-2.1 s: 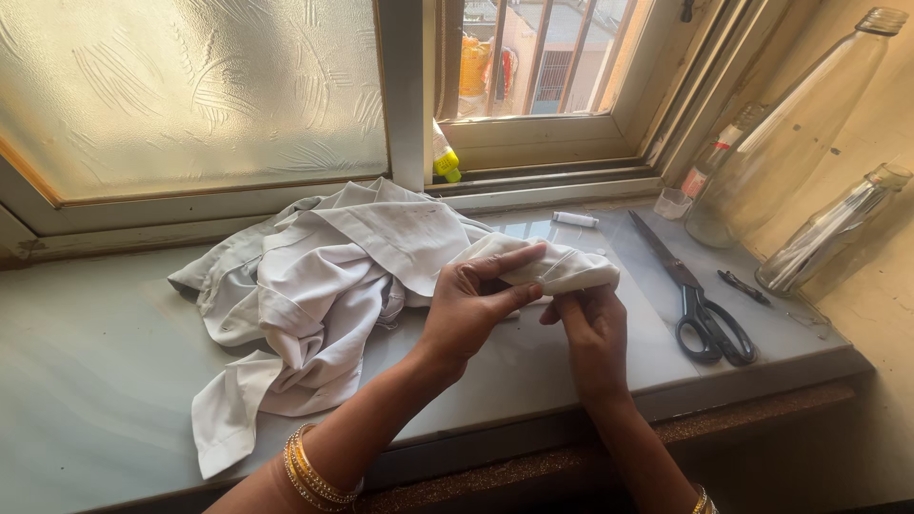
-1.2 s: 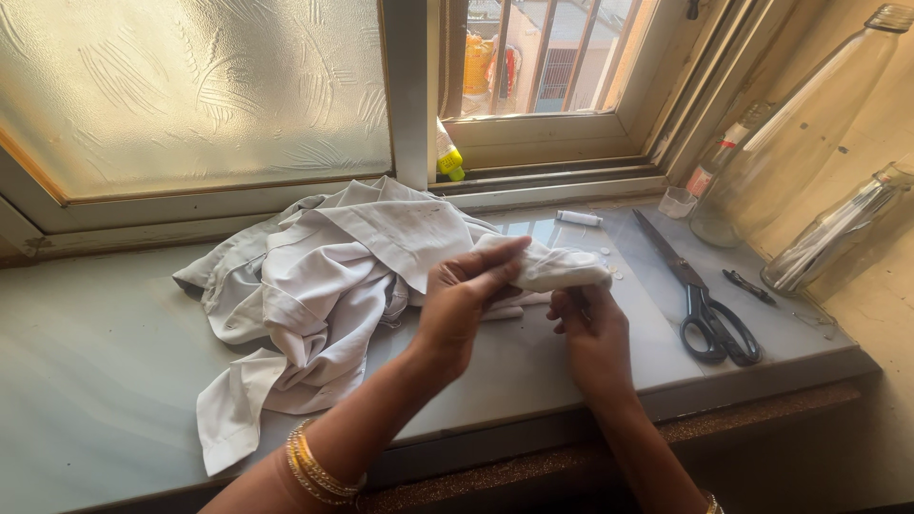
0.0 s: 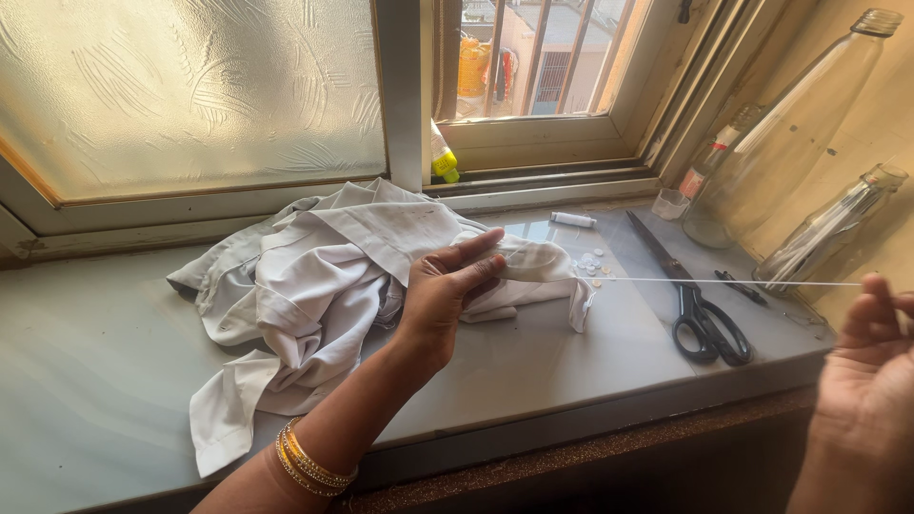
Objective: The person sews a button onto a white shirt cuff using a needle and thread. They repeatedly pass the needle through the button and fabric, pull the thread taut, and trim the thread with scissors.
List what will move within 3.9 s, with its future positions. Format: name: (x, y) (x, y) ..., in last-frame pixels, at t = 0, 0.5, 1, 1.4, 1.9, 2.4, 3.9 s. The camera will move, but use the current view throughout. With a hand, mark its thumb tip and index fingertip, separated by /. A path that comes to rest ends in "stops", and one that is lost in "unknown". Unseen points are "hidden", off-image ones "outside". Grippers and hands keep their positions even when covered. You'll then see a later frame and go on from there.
needle with white thread: hidden hidden (815, 310) (501, 341) (510, 327) (515, 322) (554, 306)
left hand: (496, 259)/(501, 235) (492, 257)/(495, 231) (495, 255)/(502, 235) (505, 262)/(511, 238) (511, 270)/(519, 250) (515, 276)/(521, 252) (529, 289)/(536, 263)

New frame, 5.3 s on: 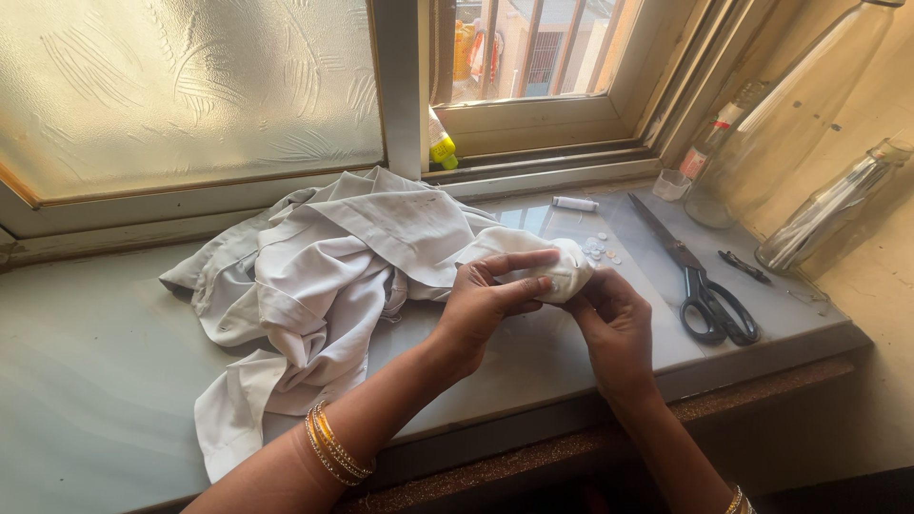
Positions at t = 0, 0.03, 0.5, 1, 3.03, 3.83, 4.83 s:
needle with white thread: (566, 297) (565, 297) (545, 279) (559, 289) (809, 271) (557, 289) (557, 295)
left hand: (547, 283)/(554, 258) (546, 282)/(553, 258) (542, 281)/(547, 268) (539, 283)/(542, 277) (531, 271)/(538, 245) (549, 298)/(562, 259) (569, 311)/(578, 288)
right hand: (567, 292)/(564, 280) (570, 291)/(566, 279) (555, 287)/(561, 275) (564, 299)/(573, 293) outside (578, 304)/(567, 285) (566, 311)/(572, 292)

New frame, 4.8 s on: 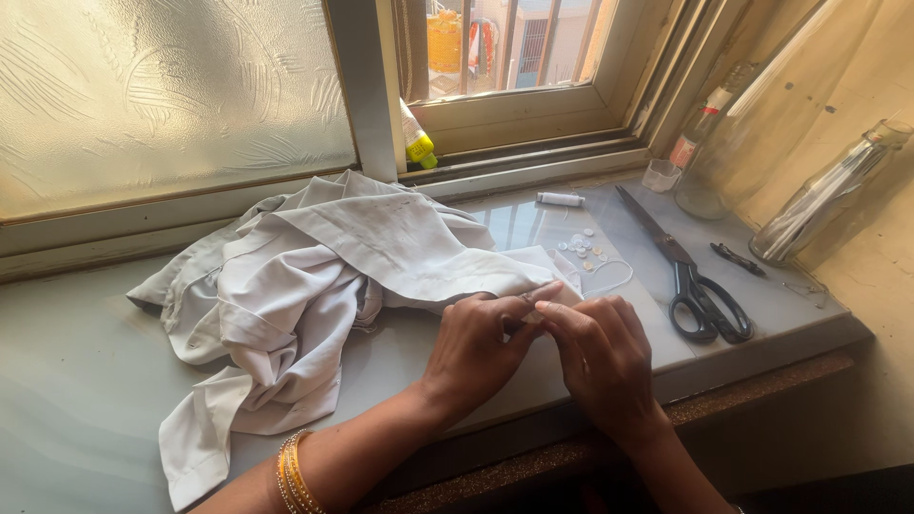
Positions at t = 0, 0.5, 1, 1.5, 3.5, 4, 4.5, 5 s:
needle with white thread: (534, 306) (509, 328) (533, 308) (553, 305) (803, 320) (503, 318) (526, 292) (534, 291)
left hand: (548, 321)/(556, 296) (517, 288)/(532, 242) (529, 292)/(533, 251) (523, 285)/(521, 234) (496, 271)/(494, 235) (507, 274)/(511, 246) (513, 282)/(526, 256) (516, 283)/(526, 255)
right hand: (545, 321)/(549, 303) (521, 350)/(510, 338) (542, 305)/(534, 289) (554, 309)/(555, 294) (896, 292)/(900, 284) (507, 330)/(499, 322) (532, 294)/(524, 283) (536, 292)/(529, 286)

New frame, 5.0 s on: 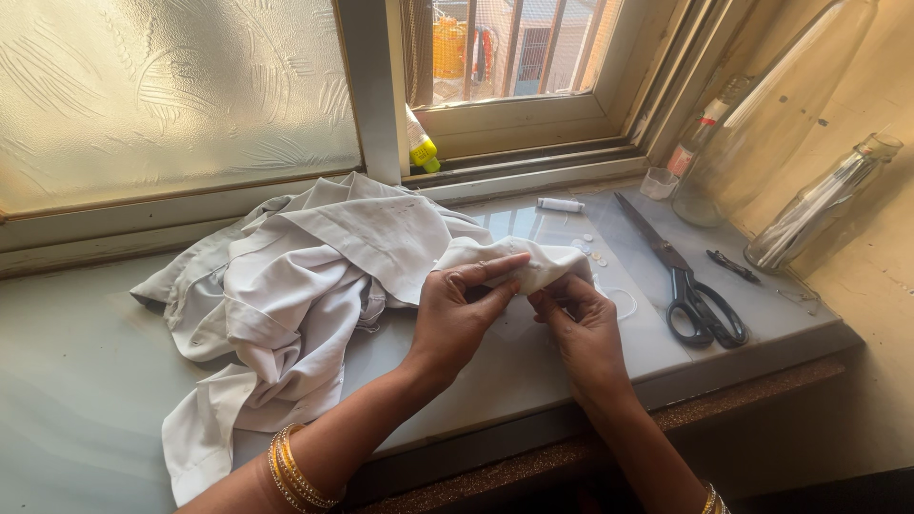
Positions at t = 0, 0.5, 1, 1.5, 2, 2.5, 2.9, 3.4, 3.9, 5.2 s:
needle with white thread: (534, 293) (541, 293) stops

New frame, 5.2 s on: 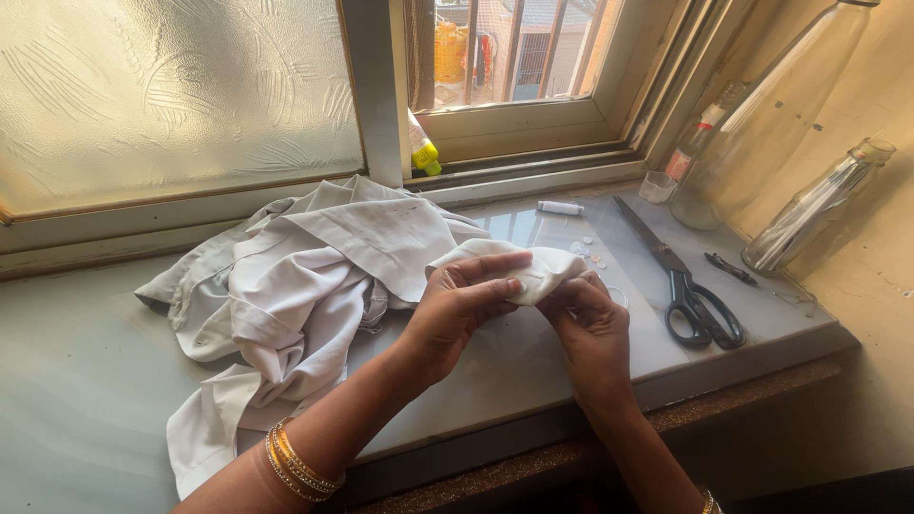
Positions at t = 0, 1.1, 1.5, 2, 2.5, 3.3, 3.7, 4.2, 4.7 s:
left hand: (517, 285)/(529, 261) (516, 287)/(530, 262) (518, 292)/(534, 268) (524, 296)/(535, 277) stops

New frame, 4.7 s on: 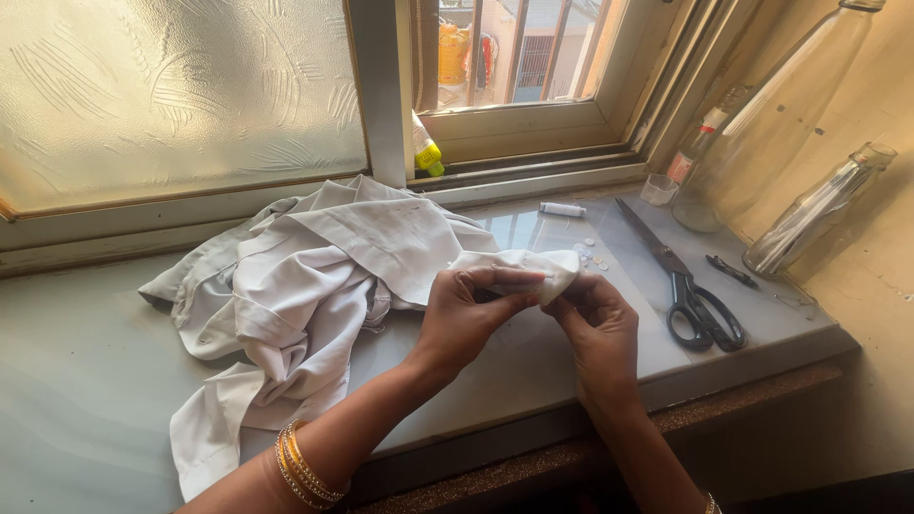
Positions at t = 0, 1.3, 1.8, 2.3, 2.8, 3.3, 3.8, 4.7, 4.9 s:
needle with white thread: (547, 298) (571, 317) (561, 312) (553, 307) (546, 303) (547, 304) (537, 305) (509, 320) (532, 309)
left hand: (535, 298)/(542, 280) (519, 290)/(525, 268) (499, 280)/(506, 245) (495, 287)/(513, 257) (521, 302)/(535, 265) (521, 303)/(539, 264) (535, 312)/(553, 269) (524, 285)/(535, 247) (531, 293)/(540, 251)
right hand: (550, 295)/(550, 287) (656, 310)/(656, 307) unknown

